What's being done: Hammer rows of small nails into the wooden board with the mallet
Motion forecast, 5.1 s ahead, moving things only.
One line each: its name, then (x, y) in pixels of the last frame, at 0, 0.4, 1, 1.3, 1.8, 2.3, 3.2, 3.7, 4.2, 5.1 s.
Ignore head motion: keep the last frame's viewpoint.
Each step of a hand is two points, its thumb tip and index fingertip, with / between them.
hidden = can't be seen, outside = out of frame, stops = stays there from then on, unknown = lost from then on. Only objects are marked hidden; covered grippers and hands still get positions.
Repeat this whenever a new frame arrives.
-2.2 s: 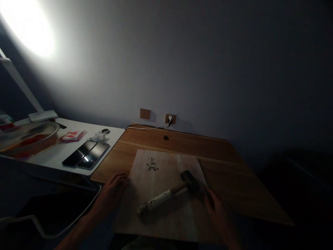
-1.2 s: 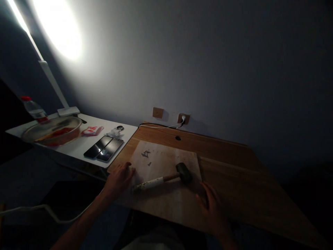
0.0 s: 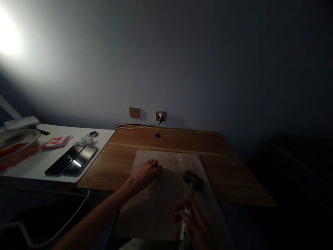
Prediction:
black-headed mallet with pale handle: (188, 205) (200, 194) (199, 196) (198, 196) (199, 181) (181, 149) (195, 152) (203, 173) (203, 152) (188, 172)
left hand: (157, 172)/(159, 172) (151, 175)/(155, 177) (147, 176)/(151, 176) (147, 175)/(148, 177) (148, 177)/(150, 180) (145, 176)/(147, 179) (145, 177)/(147, 179) (146, 177)/(148, 179) (145, 177)/(147, 179) (156, 175)/(160, 175)
right hand: (185, 203)/(181, 203) (197, 203)/(206, 182) (199, 201)/(200, 187) (199, 201)/(193, 198) (202, 177)/(193, 180) (179, 132)/(173, 138) (186, 134)/(189, 143) (202, 154)/(196, 155) (200, 135)/(198, 133) (185, 153)/(183, 154)

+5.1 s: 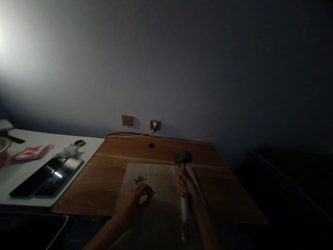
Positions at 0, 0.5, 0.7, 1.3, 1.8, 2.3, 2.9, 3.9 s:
black-headed mallet with pale handle: (184, 192) (189, 198) (191, 212) (217, 200) (225, 216) (227, 207) (208, 212) (206, 211)
small nail: (155, 192) (159, 192) (160, 193) hidden hidden hidden hidden (184, 176)
left hand: (149, 197)/(153, 197) (155, 192)/(159, 193) (157, 192)/(161, 193) (160, 192)/(165, 193) (162, 192)/(167, 193) (167, 185)/(173, 184) (180, 177)/(184, 178) (181, 179)/(185, 175)
right hand: (181, 172)/(178, 172) (179, 184)/(180, 179) (188, 190)/(182, 192) (214, 191)/(208, 187) (227, 199)/(209, 204) (221, 191)/(210, 188) (200, 198)/(199, 199) (200, 198)/(201, 205)

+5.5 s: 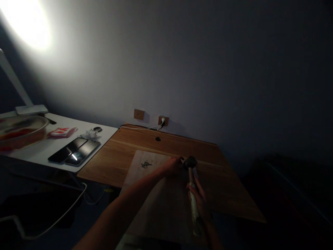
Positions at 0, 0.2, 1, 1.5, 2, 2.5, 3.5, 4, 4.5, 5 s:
black-headed mallet with pale handle: hidden (196, 190) (196, 189) (196, 188) (196, 188) (195, 188) (186, 189) stops
left hand: (180, 167)/(183, 161) (164, 165)/(166, 161) (154, 163)/(156, 162) (175, 164)/(178, 163) (175, 165)/(178, 165) (175, 167)/(179, 161) (175, 166)/(178, 160) (175, 166)/(178, 161) (153, 165)/(156, 161) (169, 165)/(172, 165)

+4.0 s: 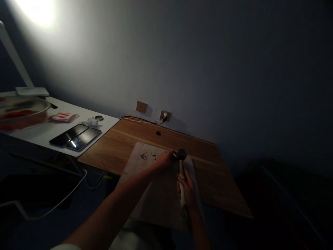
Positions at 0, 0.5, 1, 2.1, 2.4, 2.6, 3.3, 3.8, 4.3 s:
left hand: (173, 160)/(176, 156) (152, 158)/(155, 154) (167, 159)/(170, 159) (171, 160)/(172, 162) (170, 159)/(173, 160) (169, 159)/(173, 158) (168, 160)/(171, 152) (157, 157)/(164, 155) (158, 159)/(159, 161)

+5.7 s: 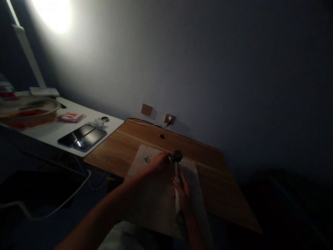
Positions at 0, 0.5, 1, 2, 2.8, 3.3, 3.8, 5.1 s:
left hand: (167, 162)/(170, 158) (166, 163)/(171, 154) (166, 163)/(171, 154) (166, 163)/(171, 155) (148, 161)/(150, 160) (156, 159)/(156, 162) (162, 157)/(162, 161) (161, 161)/(167, 153)

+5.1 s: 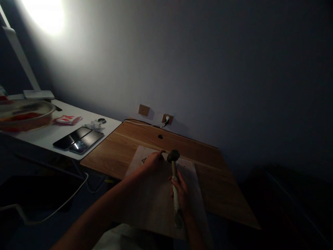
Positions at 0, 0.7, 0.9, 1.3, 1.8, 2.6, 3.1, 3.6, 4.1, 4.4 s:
black-headed mallet with pale handle: (175, 183) (171, 183) (170, 183) (170, 183) (171, 183) (171, 182) (172, 183) (171, 183) (171, 182) (167, 180)
left hand: (160, 161)/(165, 153) (160, 160)/(165, 153) (159, 161)/(165, 154) (159, 161)/(165, 154) (157, 157)/(164, 150) (151, 161)/(154, 161) (156, 157)/(156, 161) (156, 157)/(157, 162) (156, 159)/(158, 160) (156, 160)/(159, 160)
right hand: (172, 178)/(172, 169) (168, 178)/(171, 167) (167, 178)/(170, 167) (167, 178)/(170, 167) (167, 178)/(171, 167) (168, 178)/(171, 167) (169, 178)/(171, 167) (168, 177)/(171, 166) (167, 177)/(170, 166) (164, 175)/(167, 163)

